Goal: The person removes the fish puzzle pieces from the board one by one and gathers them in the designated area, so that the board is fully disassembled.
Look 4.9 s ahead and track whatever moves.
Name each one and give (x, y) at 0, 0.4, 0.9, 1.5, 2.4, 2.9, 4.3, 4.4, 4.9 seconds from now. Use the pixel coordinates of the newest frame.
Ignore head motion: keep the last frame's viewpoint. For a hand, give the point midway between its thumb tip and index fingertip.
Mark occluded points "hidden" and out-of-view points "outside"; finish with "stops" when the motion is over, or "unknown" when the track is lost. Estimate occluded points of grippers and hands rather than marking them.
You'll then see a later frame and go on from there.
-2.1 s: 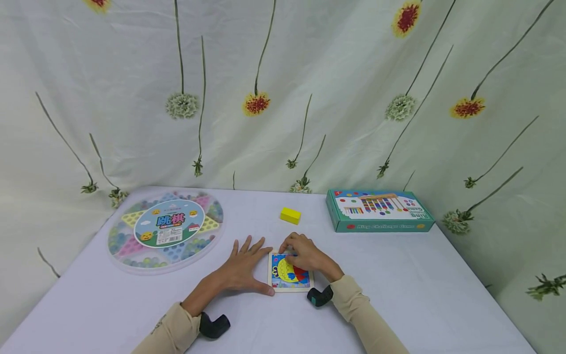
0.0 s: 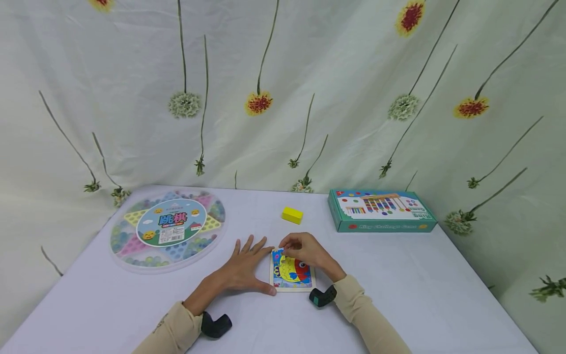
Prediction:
blue corner puzzle piece with yellow patch: (279, 256) (284, 253) (304, 250) (329, 254) (328, 258) stops
right hand: (271, 250) (276, 247) (297, 243) (320, 247) (320, 251) (310, 244) (277, 259) (277, 259) (282, 258)

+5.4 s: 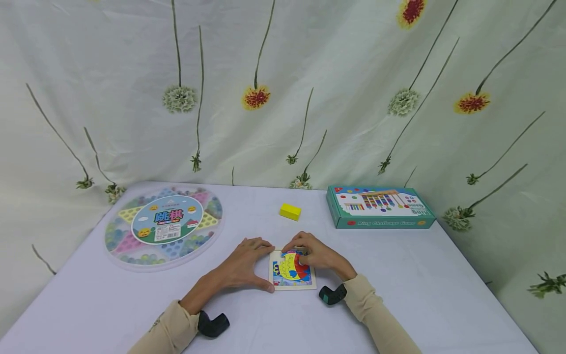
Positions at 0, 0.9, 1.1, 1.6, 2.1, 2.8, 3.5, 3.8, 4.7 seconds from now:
yellow and blue edge puzzle piece: (291, 258) (291, 257) (291, 257) (290, 256) (289, 255) (308, 241) (336, 246) (343, 251) (343, 255)
right hand: (280, 255) (280, 254) (279, 254) (278, 253) (279, 252) (299, 240) (329, 244) (336, 249) (337, 253)

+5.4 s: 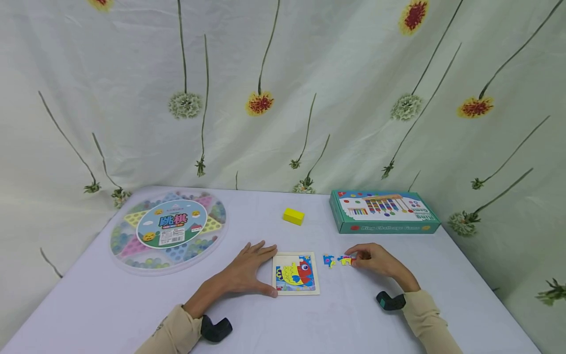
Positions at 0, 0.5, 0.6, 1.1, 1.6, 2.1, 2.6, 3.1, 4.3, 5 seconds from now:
right hand: (339, 258) (335, 251) (331, 248) (298, 254) (291, 262) (293, 265) (294, 266) (294, 265) (294, 260) (294, 260)

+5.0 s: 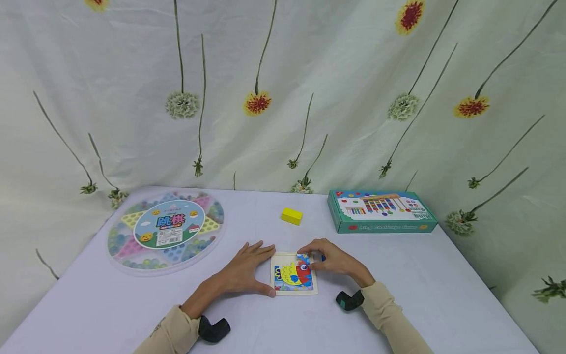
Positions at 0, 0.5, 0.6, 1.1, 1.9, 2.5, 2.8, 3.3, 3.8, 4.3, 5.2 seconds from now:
blue and red corner puzzle piece: (303, 261) (303, 260) (303, 260) (303, 259) (327, 250) (354, 254) (361, 257) stops
right hand: (292, 259) (292, 260) (291, 260) (292, 258) (317, 247) (346, 252) (351, 255) (352, 259) (352, 259) (353, 252) (295, 251)

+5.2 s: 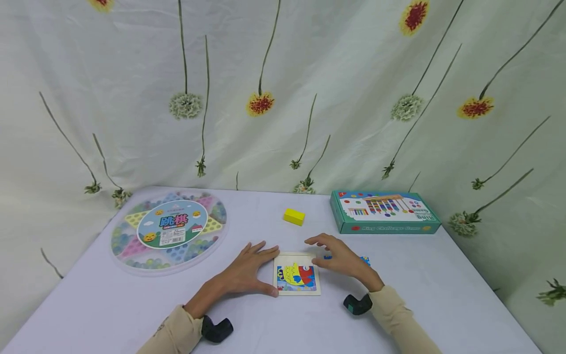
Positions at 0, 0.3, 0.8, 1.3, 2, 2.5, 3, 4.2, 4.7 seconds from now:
yellow and blue fish-tail puzzle piece: (284, 273) (284, 273) (284, 273) (285, 273) (285, 271) (284, 270) (284, 269) (305, 265) (324, 267)
right hand: (298, 251) (285, 259) (280, 268) (280, 269) (279, 267) (277, 268) (276, 267) (299, 263) (317, 265)

